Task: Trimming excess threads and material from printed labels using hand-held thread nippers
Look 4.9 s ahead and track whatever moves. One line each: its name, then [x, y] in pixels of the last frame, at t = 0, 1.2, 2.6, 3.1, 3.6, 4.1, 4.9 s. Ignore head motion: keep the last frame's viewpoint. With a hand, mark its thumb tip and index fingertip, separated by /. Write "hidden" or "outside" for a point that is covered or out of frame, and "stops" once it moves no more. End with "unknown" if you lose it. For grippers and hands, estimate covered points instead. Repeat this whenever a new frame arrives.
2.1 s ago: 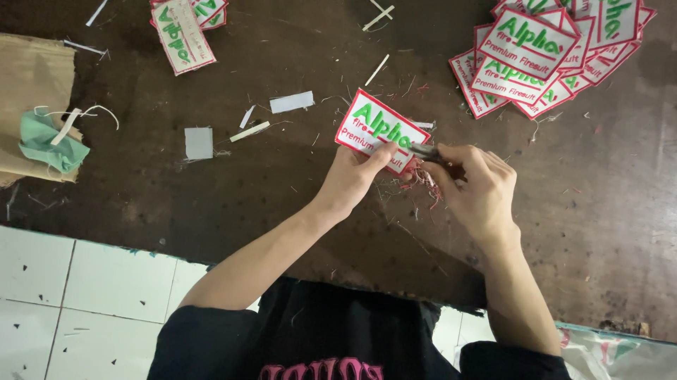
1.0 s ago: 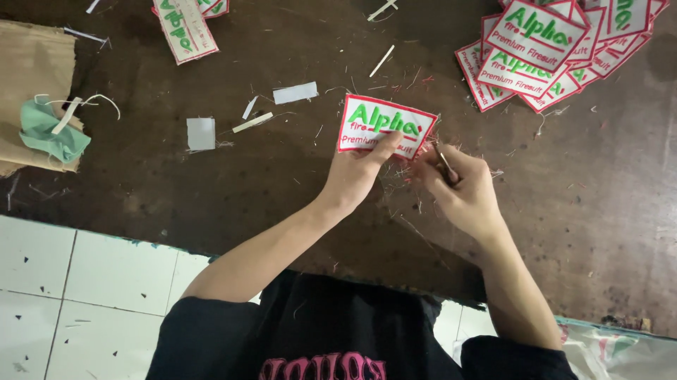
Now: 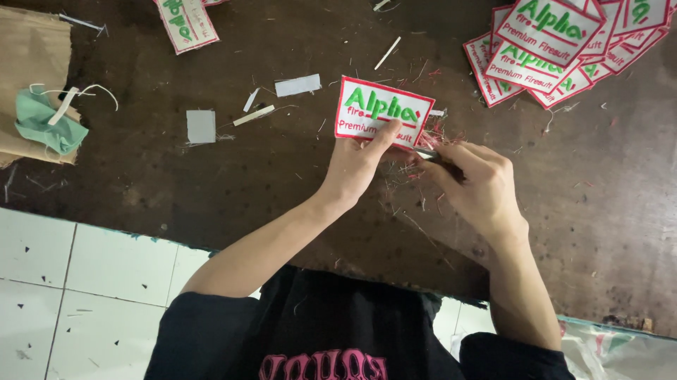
red-bordered white Alpha label: [383, 112] [390, 121] [400, 122] [404, 130] [416, 134] [421, 148] [413, 134]
yellow-handled thread nippers: [440, 160] [444, 151] [473, 146] [483, 165] [480, 166] [456, 157] [493, 135]
left hand: [404, 132]/[401, 116] [405, 138]/[402, 129] [414, 149]/[409, 131] [404, 147]/[410, 153] [416, 137]/[415, 143] [412, 162]/[432, 134] [408, 126]/[423, 122]
right hand: [421, 167]/[433, 152] [422, 157]/[448, 144] [448, 151]/[461, 138] [490, 135]/[463, 135] [449, 147]/[453, 141] [435, 143]/[442, 136] [469, 135]/[486, 116]

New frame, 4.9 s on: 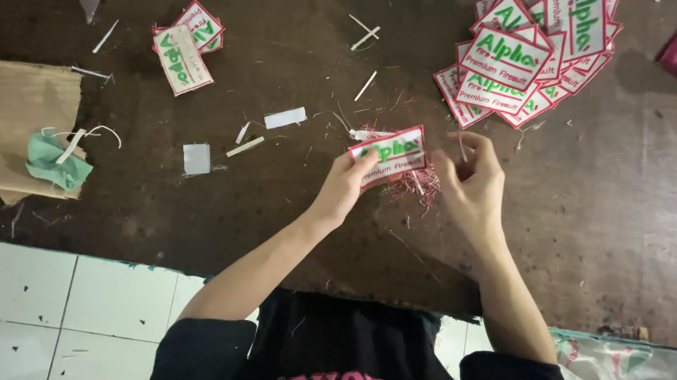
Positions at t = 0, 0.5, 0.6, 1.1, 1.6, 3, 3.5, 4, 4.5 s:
red-bordered white Alpha label: [388, 156] [381, 137] [381, 136] [380, 140] [382, 139] [433, 139] [398, 137] stops
yellow-handled thread nippers: [463, 154] [414, 171] [416, 172] [414, 167] [414, 170] [487, 142] [435, 163] [412, 171] [409, 171]
left hand: [383, 149]/[397, 146] [368, 138]/[384, 138] [370, 138]/[384, 144] [380, 149]/[388, 147] [377, 149]/[384, 147] [364, 141]/[381, 152] [374, 142]/[390, 150] [378, 149]/[384, 148] [380, 154]/[385, 148]
right hand: [441, 155]/[456, 137] [400, 178]/[418, 170] [403, 178]/[419, 167] [403, 176]/[416, 166] [400, 178]/[415, 170] [460, 145]/[457, 168] [424, 168]/[437, 158] [397, 176]/[417, 170] [395, 177]/[412, 174]

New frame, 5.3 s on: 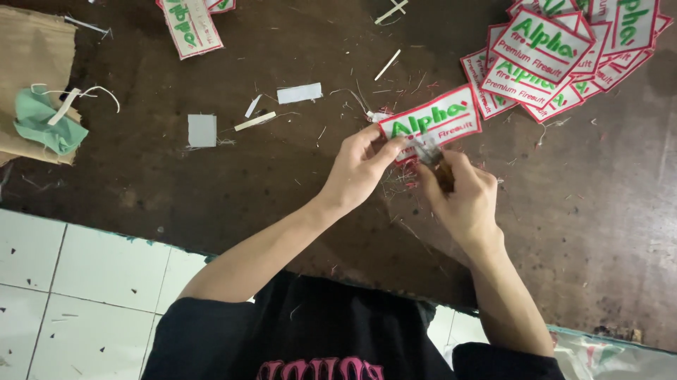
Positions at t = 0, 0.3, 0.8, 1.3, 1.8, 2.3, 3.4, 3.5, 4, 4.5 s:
red-bordered white Alpha label: [431, 123] [437, 133] [434, 137] [428, 117] [431, 119] [421, 104] [421, 96] stops
yellow-handled thread nippers: [436, 164] [453, 172] [433, 171] [438, 153] [441, 160] [427, 168] [424, 164] stops
left hand: [409, 142]/[411, 140] [416, 147]/[424, 146] [419, 162]/[418, 157] [413, 137]/[415, 138] [410, 138]/[415, 140] [393, 130]/[404, 122] [395, 130]/[396, 105] stops
right hand: [423, 165]/[438, 162] [427, 156]/[447, 135] [419, 158]/[439, 157] [425, 160]/[442, 147] [426, 158]/[437, 156] [410, 170]/[430, 163] [408, 169]/[429, 161] [409, 169]/[427, 161] [409, 169]/[426, 164] [408, 175]/[423, 168]

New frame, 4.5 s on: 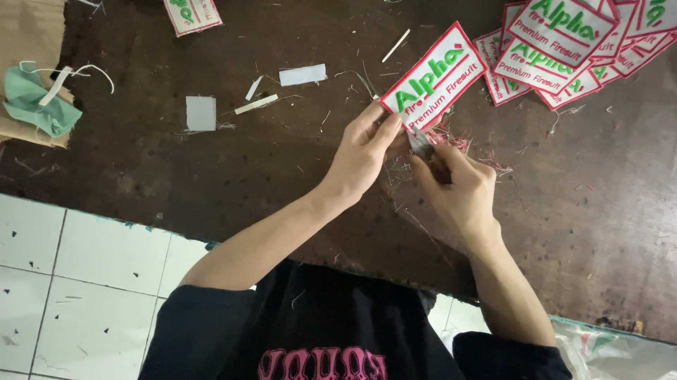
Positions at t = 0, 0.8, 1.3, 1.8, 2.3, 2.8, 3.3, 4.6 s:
red-bordered white Alpha label: [434, 79] [432, 79] [431, 79] [430, 80] [443, 97] [433, 90] [446, 136] [593, 28]
red-bordered white Alpha label: [193, 8] [193, 8] [193, 8] [193, 8] [193, 8] [193, 8] [193, 8] outside
yellow-handled thread nippers: [428, 154] [438, 149] [434, 154] [435, 156] [475, 136] [492, 141] [502, 135] [521, 129]
left hand: [403, 116]/[406, 86] [399, 116]/[402, 87] [397, 118]/[397, 88] [400, 116]/[400, 89] [408, 127]/[412, 103] [394, 117]/[407, 99] [425, 147]/[435, 125] outside
right hand: [414, 163]/[430, 156] [422, 153]/[438, 151] [418, 158]/[435, 149] [420, 158]/[436, 153] [447, 142]/[445, 138] [476, 144]/[461, 150] [468, 133]/[472, 149] [511, 124]/[517, 113]

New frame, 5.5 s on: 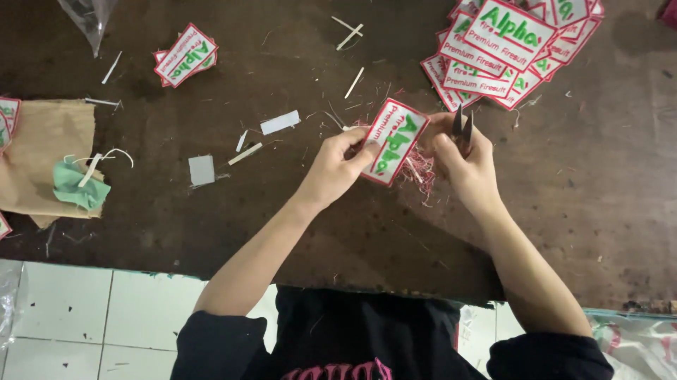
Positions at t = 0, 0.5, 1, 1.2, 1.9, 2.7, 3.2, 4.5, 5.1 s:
red-bordered white Alpha label: [394, 141] [368, 127] [368, 128] [366, 128] [366, 127] [389, 156] [390, 151] [398, 159] [401, 135]
yellow-handled thread nippers: [462, 132] [426, 150] [413, 153] [411, 152] [442, 142] [436, 142] [408, 156] [439, 145] [406, 157]
left hand: [384, 145]/[386, 146] [372, 142]/[369, 136] [370, 147]/[367, 148] [369, 144]/[368, 148] [370, 137]/[369, 135] [380, 145]/[375, 132] [377, 144]/[387, 140] [381, 155]/[390, 161] [376, 140]/[392, 134]
right hand: [437, 136]/[429, 122] [408, 160]/[433, 133] [405, 161]/[417, 145] [404, 161]/[419, 146] [422, 149]/[437, 131] [417, 152]/[443, 121] [398, 163]/[413, 143] [424, 147]/[434, 138] [393, 165]/[413, 146]

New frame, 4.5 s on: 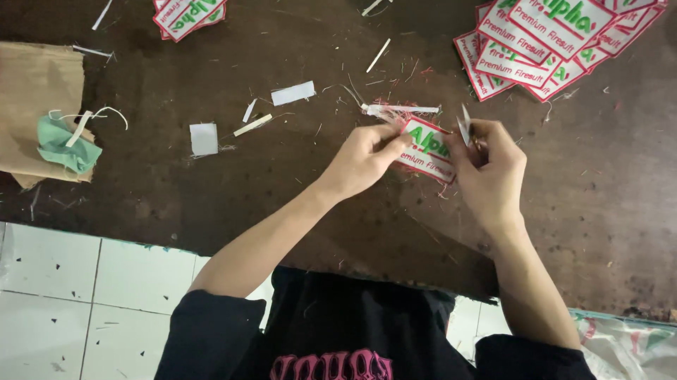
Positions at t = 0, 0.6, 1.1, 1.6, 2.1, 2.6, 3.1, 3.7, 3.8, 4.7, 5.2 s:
red-bordered white Alpha label: [427, 149] [440, 124] [447, 123] [443, 123] [440, 121] [423, 105] [422, 115] [420, 121] [417, 119] [416, 121] [417, 125]
yellow-handled thread nippers: [469, 135] [432, 145] [435, 140] [440, 141] [429, 143] [442, 143] [438, 133] [438, 139] [436, 140] stops
left hand: [405, 141]/[412, 147] [404, 124]/[419, 118] [409, 135]/[415, 130] [405, 131]/[416, 129] [402, 123]/[408, 122] [395, 120]/[394, 115] [401, 123]/[405, 115] [397, 120]/[407, 116] [395, 118]/[406, 115] [397, 119]/[404, 118] [399, 127]/[403, 126]
right hand: [451, 136]/[464, 127] [415, 153]/[441, 134] [420, 148]/[446, 136] [433, 146]/[449, 136] [425, 151]/[436, 138] [429, 148]/[451, 130] [428, 141]/[449, 121] [431, 146]/[447, 136] [428, 150]/[447, 132] [428, 149]/[440, 138] [424, 147]/[445, 134]

